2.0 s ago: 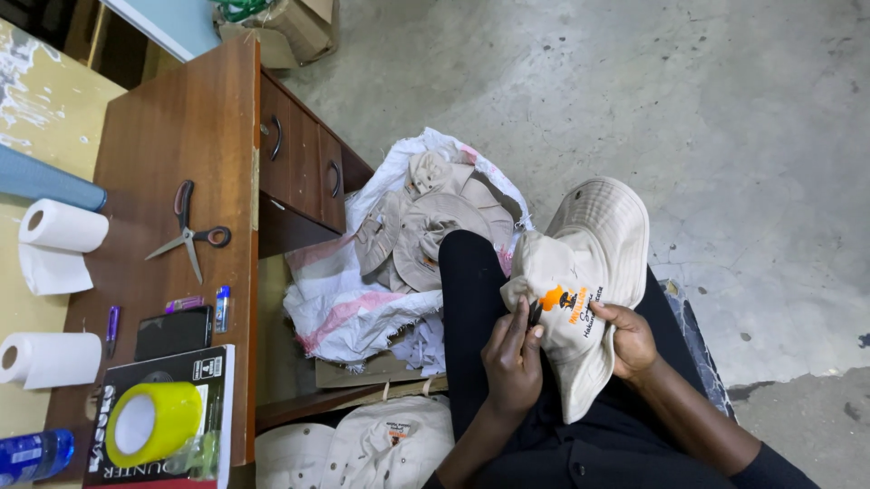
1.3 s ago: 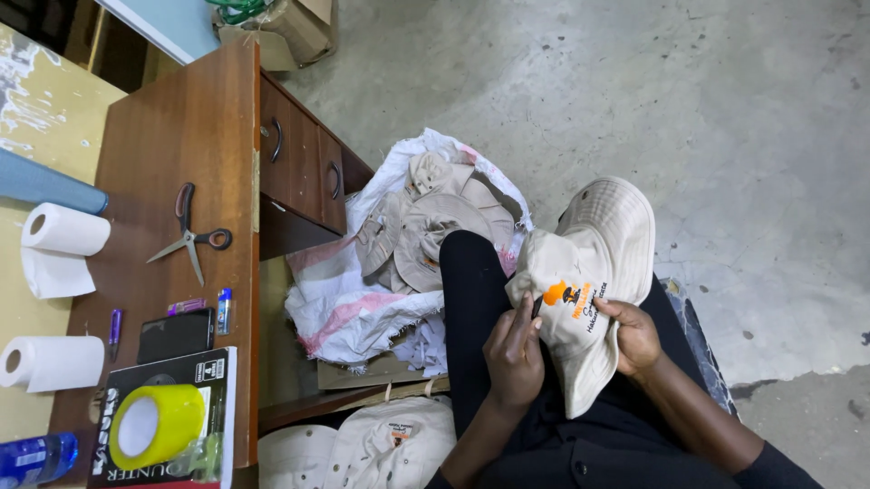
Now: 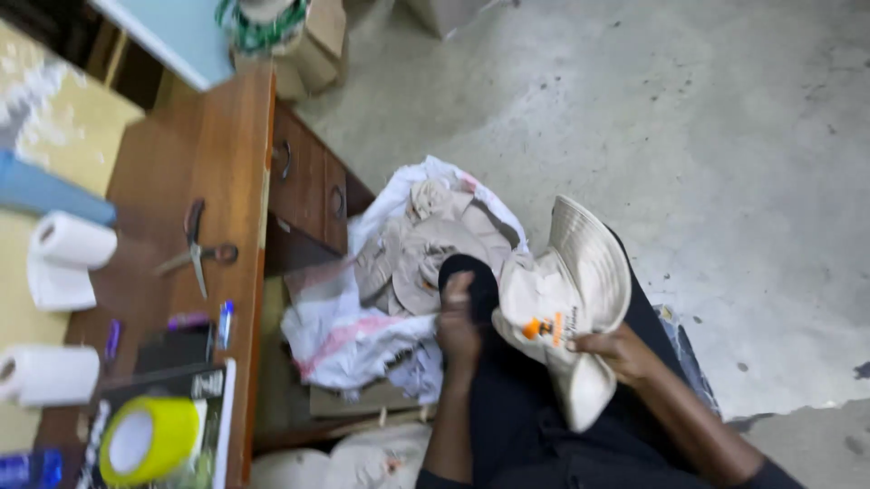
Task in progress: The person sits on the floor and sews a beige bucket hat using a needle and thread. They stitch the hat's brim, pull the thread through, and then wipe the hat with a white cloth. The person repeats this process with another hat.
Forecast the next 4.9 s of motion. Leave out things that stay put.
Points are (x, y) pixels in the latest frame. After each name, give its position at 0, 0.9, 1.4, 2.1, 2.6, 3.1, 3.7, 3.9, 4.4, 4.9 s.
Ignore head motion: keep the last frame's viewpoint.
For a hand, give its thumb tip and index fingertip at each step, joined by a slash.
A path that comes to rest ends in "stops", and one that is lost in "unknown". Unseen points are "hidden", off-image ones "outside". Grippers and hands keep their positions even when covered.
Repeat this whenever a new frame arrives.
beige bucket hat with orange logo: (568, 307) (547, 299) (553, 298) (554, 301) (555, 309) (555, 304) (554, 306) (554, 307) (550, 307) (568, 291)
small black thread snips: hidden hidden (481, 297) (517, 307) (525, 301) (528, 299) (532, 305) (533, 311) hidden hidden
white piece of backing cloth: hidden hidden (537, 338) (549, 311) (548, 325) (549, 323) (549, 329) (549, 332) (542, 317) (491, 334)
left hand: (461, 293)/(452, 280) (529, 325)/(527, 325) (497, 300)/(508, 292) (521, 315)/(518, 316) (529, 303)/(530, 299) (531, 309)/(526, 308) (538, 312)/(534, 307) (539, 313)/(537, 308) (521, 301)/(522, 305) (508, 315)/(497, 304)
right hand: (566, 347)/(564, 319) (543, 371)/(541, 354) (551, 323)/(547, 312) (563, 291)/(559, 287) (557, 300)/(550, 297) (552, 298)/(546, 294) (543, 305)/(539, 301) (540, 304)/(538, 302) (553, 289)/(549, 296) (548, 300)/(548, 304)

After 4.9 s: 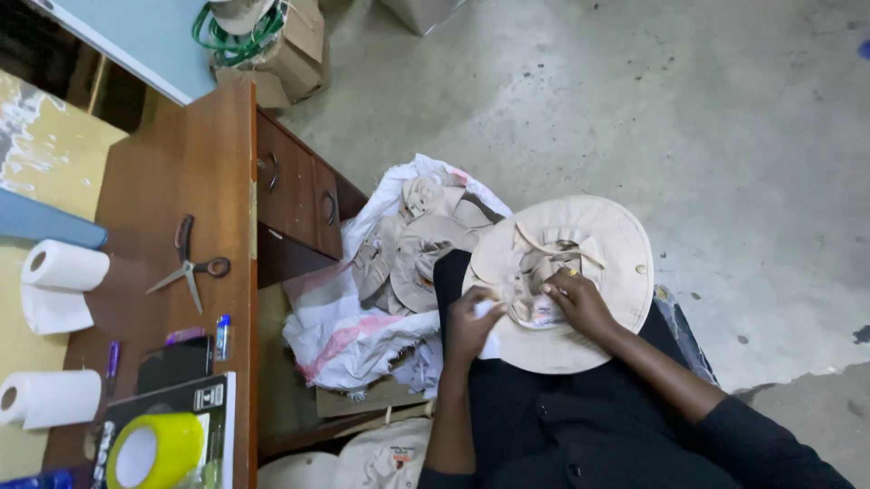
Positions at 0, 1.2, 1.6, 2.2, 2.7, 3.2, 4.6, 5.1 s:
beige bucket hat with orange logo: (560, 283) (547, 298) (544, 298) (410, 409) outside (396, 455) stops
beige bucket hat with orange logo: (431, 257) (431, 257) (431, 257) (431, 257) (431, 257) (431, 257) (410, 238) (400, 216)
small black thread snips: hidden hidden hidden (410, 425) hidden hidden hidden (369, 240)
white piece of backing cloth: (487, 329) (523, 345) (520, 371) (603, 321) (571, 349) (482, 336) hidden hidden
left hand: (503, 309)/(491, 299) (522, 304)/(524, 304) (535, 333)/(532, 311) (396, 444)/(404, 443) outside (461, 345)/(455, 331) (422, 264)/(426, 255) (384, 236)/(389, 228)
right hand: (542, 292)/(542, 296) (558, 320)/(546, 312) (560, 334)/(551, 326) (588, 294)/(584, 293) (545, 326)/(543, 328) (495, 298)/(477, 305) (479, 328)/(478, 302) (487, 288)/(494, 292)

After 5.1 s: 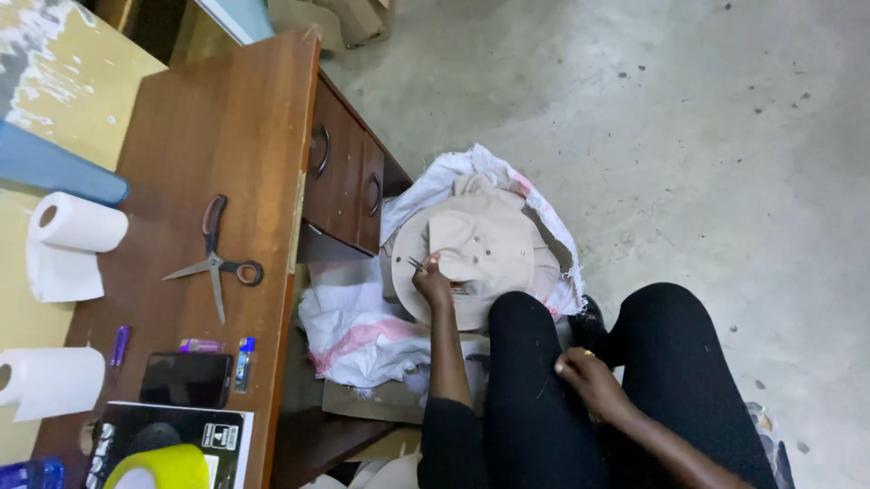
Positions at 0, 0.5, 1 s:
beige bucket hat with orange logo: (465, 258) (674, 361) outside
small black thread snips: (416, 265) (522, 378) outside
left hand: (434, 264)/(440, 254) (553, 372)/(558, 355) outside
right hand: (555, 367)/(562, 373) (644, 377)/(629, 348) (768, 472)/(669, 417)

